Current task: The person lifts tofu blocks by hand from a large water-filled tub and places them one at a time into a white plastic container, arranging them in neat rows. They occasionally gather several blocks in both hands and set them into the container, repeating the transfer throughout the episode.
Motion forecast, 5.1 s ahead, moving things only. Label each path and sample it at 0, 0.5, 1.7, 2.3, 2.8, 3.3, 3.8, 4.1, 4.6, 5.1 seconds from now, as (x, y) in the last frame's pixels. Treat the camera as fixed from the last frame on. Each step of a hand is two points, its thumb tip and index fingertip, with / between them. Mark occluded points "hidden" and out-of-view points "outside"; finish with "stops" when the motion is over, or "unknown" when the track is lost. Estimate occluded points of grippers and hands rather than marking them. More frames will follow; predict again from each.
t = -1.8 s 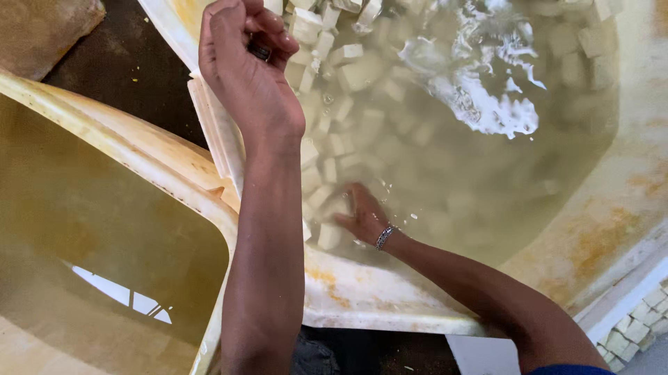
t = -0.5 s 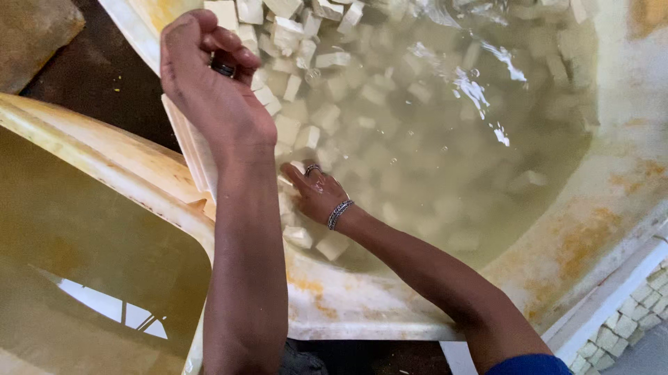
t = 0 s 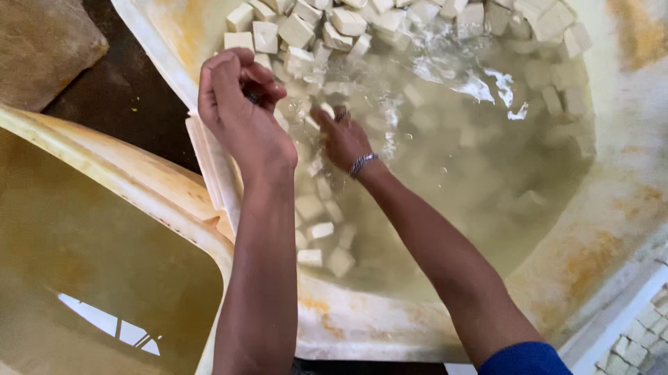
handful of white tofu blocks: (322, 115) (323, 112) (307, 160) (314, 168) (326, 168) (318, 190) (331, 163) (386, 104) (507, 172) outside
left hand: (228, 60)/(248, 62) (229, 61)/(248, 61) (230, 59)/(249, 65) (192, 64)/(214, 69) (207, 59)/(226, 62) (226, 56)/(247, 56) (239, 53)/(258, 55) (291, 53)/(304, 60) (458, 153)/(490, 156) outside
right hand: (327, 140)/(314, 108) (325, 135)/(327, 97) (314, 186)/(296, 149) (322, 195)/(312, 153) (331, 195)/(328, 155) (335, 210)/(309, 185) (323, 191)/(341, 133) (356, 145)/(413, 76) (487, 200)/(553, 164) outside

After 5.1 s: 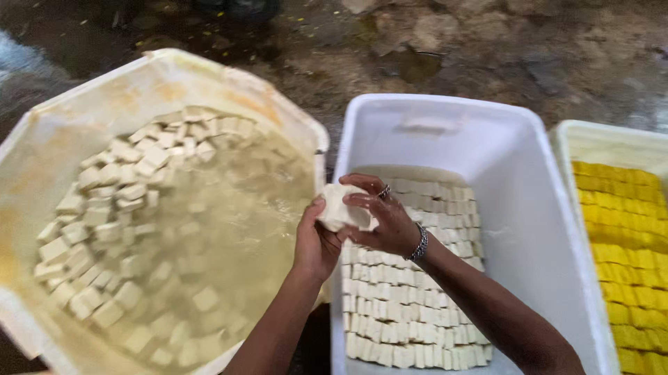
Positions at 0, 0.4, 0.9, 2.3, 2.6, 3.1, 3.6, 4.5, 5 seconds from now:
handful of white tofu blocks: (342, 207) (440, 209) (442, 213) (447, 177) (441, 182) (442, 184) (440, 180) (440, 181) hidden
left hand: (314, 200)/(334, 195) (410, 202)/(430, 200) (410, 214)/(432, 211) (420, 206)/(401, 190) (426, 224)/(417, 218) (430, 229)/(423, 227) (435, 229)/(427, 228) (440, 234)/(433, 228) (449, 218)/(442, 216)
right hand: (344, 233)/(348, 202) (428, 228)/(458, 200) (427, 234)/(454, 203) (460, 177)/(443, 168) (445, 185)/(435, 176) (438, 184)/(440, 180) (431, 179)/(443, 177) (442, 181)/(446, 181) (438, 162)/(440, 159)

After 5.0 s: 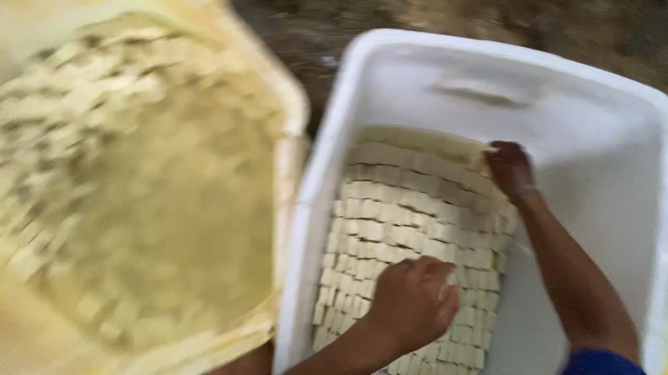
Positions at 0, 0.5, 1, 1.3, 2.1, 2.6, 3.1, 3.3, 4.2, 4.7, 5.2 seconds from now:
handful of white tofu blocks: hidden hidden hidden (73, 121) (80, 130) (93, 80) (100, 81) (95, 82) (2, 125) (67, 152) (71, 113)
left hand: (453, 294)/(444, 282) (309, 227)/(316, 231) outside outside outside outside outside outside outside outside outside
right hand: (477, 153)/(482, 146) (250, 141)/(247, 129) (203, 218)/(196, 207) (81, 125)/(88, 115) (88, 148)/(84, 129) (94, 84)/(103, 68) (110, 90)/(98, 66) (106, 84)/(89, 64) (30, 139)/(4, 105) (86, 175)/(61, 161) (79, 132)/(76, 88)

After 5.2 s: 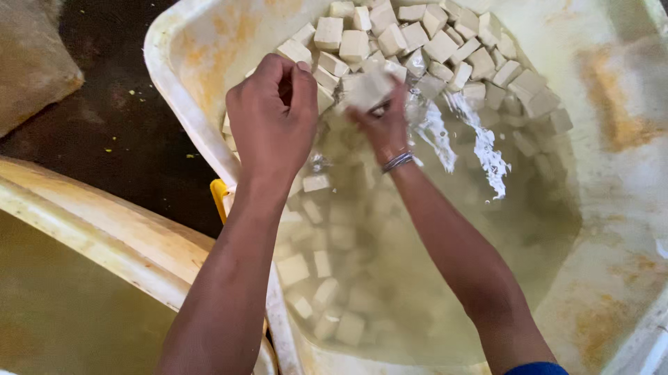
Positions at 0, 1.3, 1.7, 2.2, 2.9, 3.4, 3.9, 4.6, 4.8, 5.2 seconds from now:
handful of white tofu blocks: (367, 89) (398, 82) (404, 111) (506, 224) outside (663, 310) (602, 293) hidden hidden hidden
left hand: (302, 63)/(299, 84) (339, 74)/(368, 61) (351, 88)/(381, 77) (420, 188)/(461, 174) outside outside outside outside outside (393, 153)/(384, 155)
right hand: (352, 106)/(387, 68) (360, 111)/(436, 54) (370, 137)/(459, 96) (456, 237)/(585, 214) outside (637, 314)/outside (609, 305)/(600, 275) (640, 296)/(645, 273) outside (507, 211)/(507, 204)

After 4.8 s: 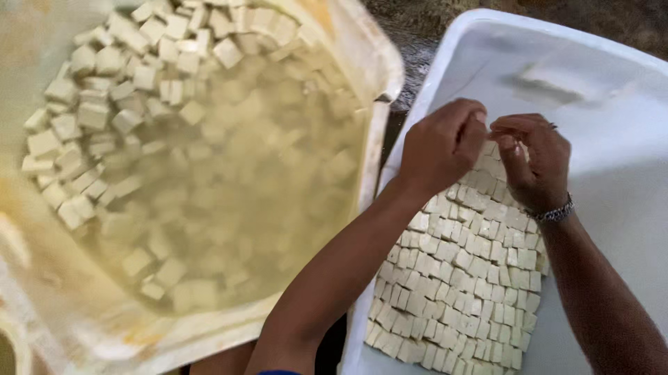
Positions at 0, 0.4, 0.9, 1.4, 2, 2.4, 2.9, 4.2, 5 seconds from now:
handful of white tofu blocks: hidden hidden hidden (220, 120) hidden hidden hidden (165, 163) (391, 212)
left hand: (473, 120)/(473, 116) (92, 116)/(96, 122) (39, 103)/(44, 107) (25, 100)/(36, 106) (20, 98)/(30, 103) (22, 98)/(30, 101) (18, 95)/(28, 99) (35, 101)/(40, 106) (345, 196)/(368, 182)
right hand: (494, 132)/(492, 126) (252, 124)/(251, 118) (199, 114)/(204, 97) (218, 130)/(223, 108) (174, 159)/(164, 139) (204, 159)/(179, 136) (180, 187)/(182, 169) (157, 187)/(180, 136) (372, 242)/(414, 201)

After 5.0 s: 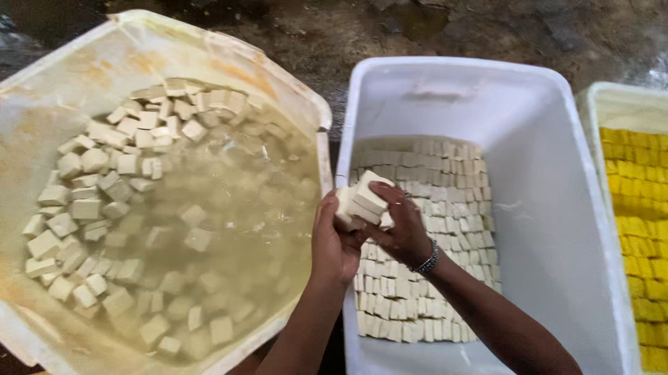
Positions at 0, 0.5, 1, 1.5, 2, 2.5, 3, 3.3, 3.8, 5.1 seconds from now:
handful of white tofu blocks: (362, 201) (432, 205) (431, 209) (443, 221) (426, 139) (391, 154) hidden hidden hidden hidden
left hand: (325, 198)/(339, 185) (397, 200)/(402, 192) (398, 205)/(408, 197) (410, 217)/(422, 212) (471, 266)/(461, 235) (476, 278)/(464, 265) (471, 276)/(463, 263) (462, 259)/(455, 243) (364, 208)/(362, 203) (10, 211)/(34, 210)
right hand: (356, 229)/(375, 187) (422, 228)/(447, 199) (420, 237)/(451, 204) (428, 254)/(467, 208) (416, 158)/(431, 129) (401, 154)/(382, 147) (382, 154)/(383, 149) (382, 146)/(381, 139) (316, 109)/(312, 105) (212, 236)/(210, 219)

